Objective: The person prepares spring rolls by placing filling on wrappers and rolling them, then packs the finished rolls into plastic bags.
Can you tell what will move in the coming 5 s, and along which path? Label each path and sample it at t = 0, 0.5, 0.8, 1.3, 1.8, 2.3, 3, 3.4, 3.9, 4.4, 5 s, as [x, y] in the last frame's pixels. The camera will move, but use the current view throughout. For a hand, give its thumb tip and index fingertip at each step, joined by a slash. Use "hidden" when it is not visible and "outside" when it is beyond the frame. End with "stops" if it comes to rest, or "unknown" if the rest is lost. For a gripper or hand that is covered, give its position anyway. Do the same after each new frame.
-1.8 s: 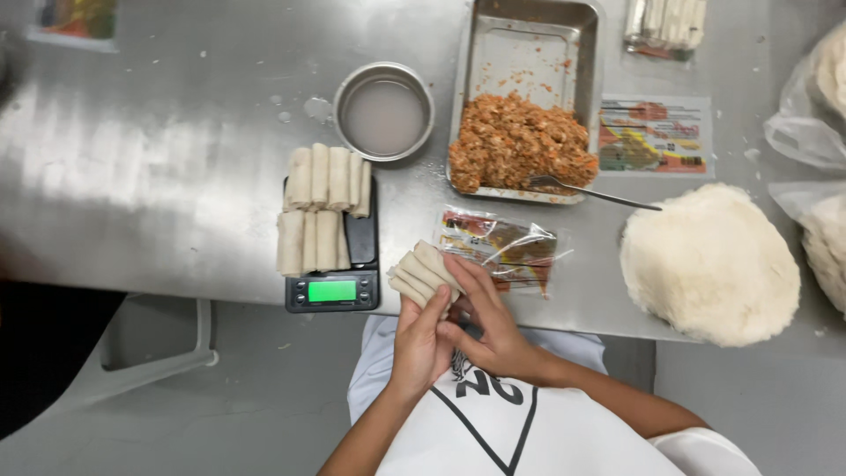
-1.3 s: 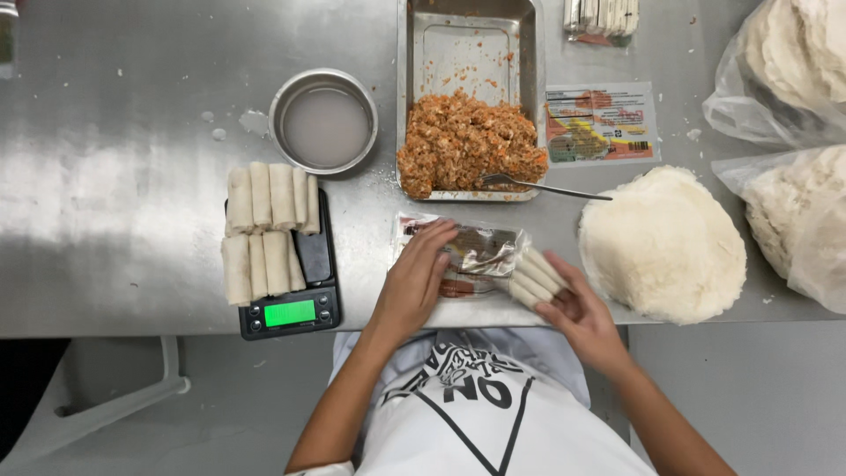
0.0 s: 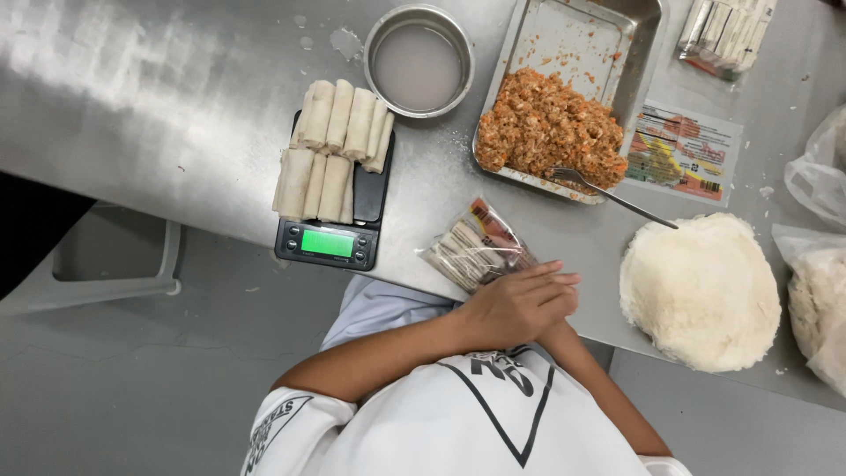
clear printed plastic bag: [482, 251] [480, 253] [490, 248] [490, 248] [490, 248] [490, 248] [490, 248] [490, 248] [490, 248] [505, 248] [495, 252]
small bunch of spring rolls: [334, 189] [334, 189] [331, 182] [343, 200] [438, 250] [462, 279] [495, 275] [502, 292] [516, 327] [567, 314] [508, 260]
single spring roll: hidden hidden hidden hidden hidden [519, 268] [604, 262] stops
left hand: [574, 312]/[575, 303] [355, 222]/[321, 192] [334, 207]/[331, 189] [342, 232]/[352, 195] [440, 275]/[428, 232] [470, 280]/[478, 258] [501, 265]/[527, 246] [511, 306]/[518, 269] [503, 329]/[505, 301] [473, 213]/[479, 201] [471, 216]/[462, 194]
right hand: [519, 317]/[519, 291] [482, 289]/[491, 244] [589, 296]/[579, 282] [459, 322]/[444, 299] [447, 301]/[453, 261] [533, 298]/[538, 271] [494, 303]/[518, 263] [520, 320]/[515, 284] [537, 362]/[533, 310] [576, 343]/[590, 313] [533, 282]/[537, 256]

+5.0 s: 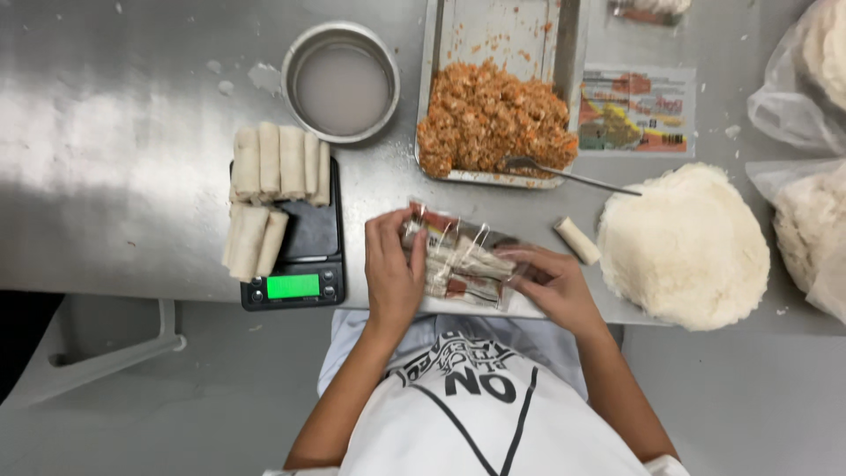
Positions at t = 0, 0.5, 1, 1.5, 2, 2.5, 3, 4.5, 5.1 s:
clear printed plastic bag: [457, 260] [432, 259] [428, 264] [425, 268] [430, 268] [439, 266] [443, 265] [441, 238] [434, 238]
bunch of spring rolls: [434, 271] [434, 271] [434, 271] [407, 286] [406, 287] [412, 284] hidden hidden [400, 249]
small bunch of spring rolls: [478, 260] [462, 254] [444, 248] [425, 241] [425, 249] [429, 242] hidden hidden [413, 209]
left hand: [424, 230]/[409, 211] [501, 235]/[490, 210] [484, 246]/[477, 232] [407, 282]/[379, 238] [409, 272]/[381, 238] [419, 275]/[387, 227] [445, 270]/[438, 228] [484, 272]/[457, 208] [260, 250]/[222, 230]
right hand: [505, 280]/[503, 253] [487, 255]/[495, 228] [488, 274]/[491, 205] [468, 286]/[465, 207] [473, 303]/[464, 239] [480, 286]/[477, 221] [481, 271]/[490, 213] [480, 291]/[493, 221] [569, 249]/[566, 234]

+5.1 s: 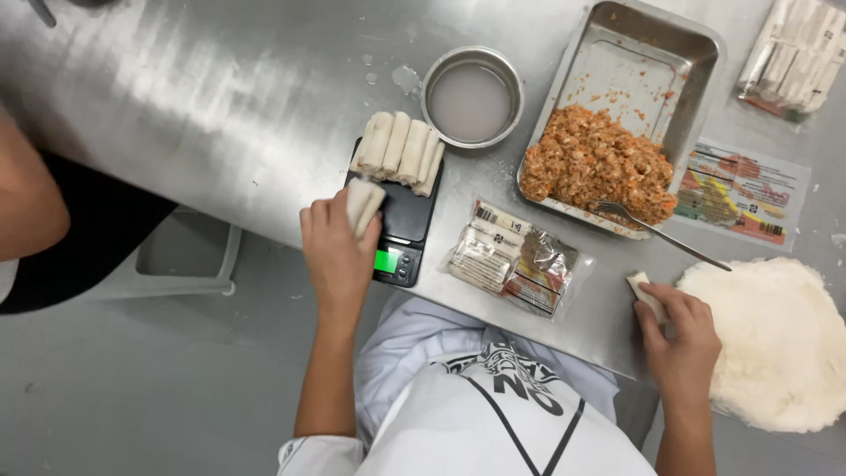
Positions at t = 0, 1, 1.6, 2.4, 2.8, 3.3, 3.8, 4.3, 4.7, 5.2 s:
single spring roll: [646, 295] [614, 306] [639, 295] [639, 295] [639, 295] [639, 295] [644, 278] [580, 283] [580, 288] [670, 316]
bunch of spring rolls: [361, 205] [551, 287] [544, 277] [553, 280] [546, 280] [542, 273] [531, 277] [538, 286] [549, 286] [639, 314]
pair of spring rolls: hidden [605, 292] [685, 284] stops
left hand: [371, 216]/[349, 190] [567, 302]/[556, 279] [564, 287]/[561, 263] [539, 286]/[546, 272] [554, 289]/[559, 260] [565, 291]/[561, 253] [560, 295]/[553, 262] [565, 300]/[557, 275] [573, 293]/[574, 266] [564, 292]/[556, 289]
right hand: [643, 303]/[645, 288] [568, 317]/[615, 283] [554, 302]/[573, 279] [548, 306]/[579, 278] [538, 313]/[563, 283] [549, 306]/[566, 273] [632, 296]/[650, 267] [577, 302]/[590, 279] [541, 322]/[580, 277] [631, 342]/[687, 308]

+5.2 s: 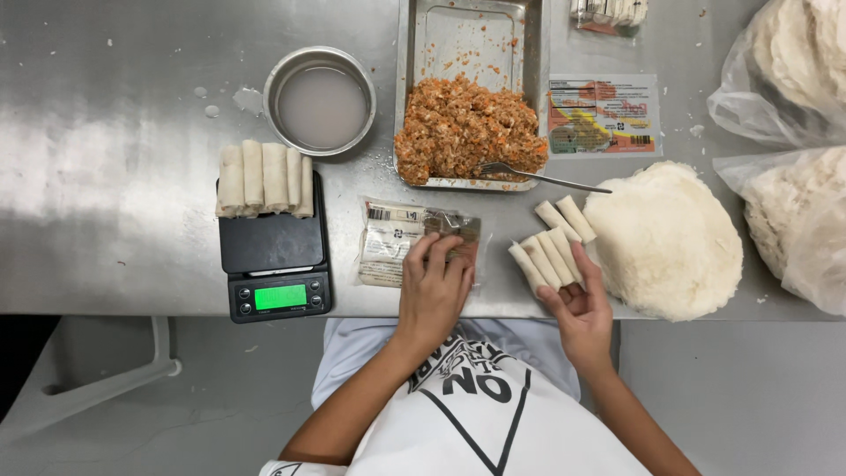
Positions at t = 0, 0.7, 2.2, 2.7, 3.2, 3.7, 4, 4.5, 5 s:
single spring roll: [567, 255] [528, 258] hidden hidden hidden hidden hidden hidden hidden
bunch of spring rolls: [543, 262] [510, 268] [444, 279] [444, 279] [444, 279] [444, 279] [444, 279] [444, 279] hidden
pair of spring rolls: [566, 219] [566, 219] [566, 219] [566, 219] [566, 219] [566, 219] [505, 269] [482, 249] [499, 257]
left hand: [470, 266]/[462, 267] [473, 275]/[464, 275] [440, 256]/[416, 202] [419, 245]/[411, 200] [423, 247]/[411, 202] [438, 247]/[411, 201] [439, 248]/[410, 201] [437, 247]/[413, 202] [493, 237]/[487, 237]
right hand: [545, 290]/[582, 242] [510, 298]/[542, 243] [540, 243]/[567, 214] [478, 270]/[482, 253] [471, 266]/[448, 250] [534, 253]/[569, 220] [490, 283]/[513, 267] [497, 267]/[502, 238] [496, 272]/[496, 249]

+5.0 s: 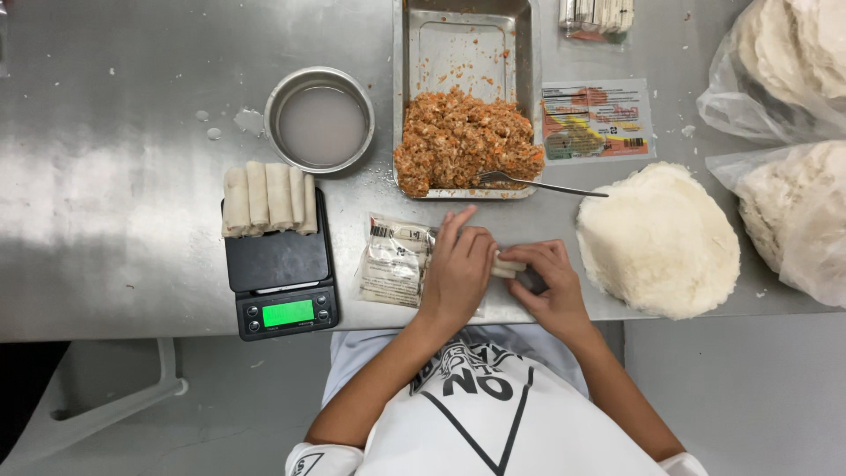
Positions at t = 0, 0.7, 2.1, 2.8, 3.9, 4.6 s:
clear printed plastic bag: [420, 264] [427, 267] [726, 79] [618, 5] stops
clear printed plastic bag: [596, 120] [596, 120] [596, 120] [596, 120] [600, 125] [497, 261]
left hand: [498, 244]/[492, 244] [484, 249]/[489, 236] [472, 292]/[469, 283] [469, 284]/[465, 280] [471, 300]/[470, 297] [374, 295]/[453, 290]
right hand: [502, 279]/[501, 256] [494, 274]/[496, 229] [796, 6]/[818, 19] outside/[649, 4] [578, 172]/[592, 172] [498, 305]/[501, 301]

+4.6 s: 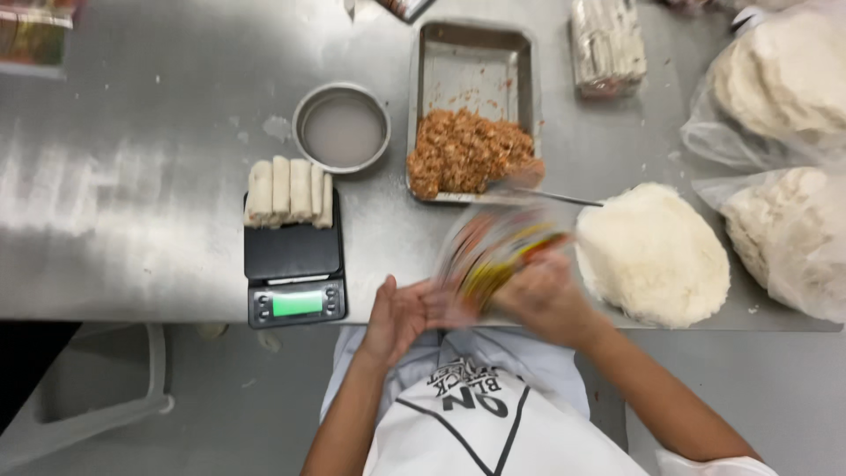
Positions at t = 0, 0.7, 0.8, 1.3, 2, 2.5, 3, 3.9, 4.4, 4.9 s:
clear printed plastic bag: [500, 258] [415, 259] [406, 252] [413, 249] [408, 254] [416, 250] [461, 254] [423, 269] stops
bunch of spring rolls: [286, 189] [286, 189] [286, 189] [286, 189] [286, 189] [286, 189] [286, 189] [286, 189] [341, 236] [322, 273]
left hand: [385, 273]/[458, 279] [422, 289]/[345, 271] [429, 282]/[396, 259] [453, 311]/[450, 274] [450, 298]/[458, 287] [429, 287]/[439, 271] [499, 315]/[511, 295] [359, 265]/[314, 234] [292, 282]/[288, 259] [276, 285]/[284, 261]
right hand: [501, 298]/[504, 295] [449, 320]/[448, 304] [465, 288]/[460, 277] [458, 298]/[481, 247] [466, 298]/[490, 246] [474, 286]/[481, 278] [472, 215]/[434, 232] [356, 247]/[335, 216] [325, 269]/[332, 229] [316, 300]/[316, 277]

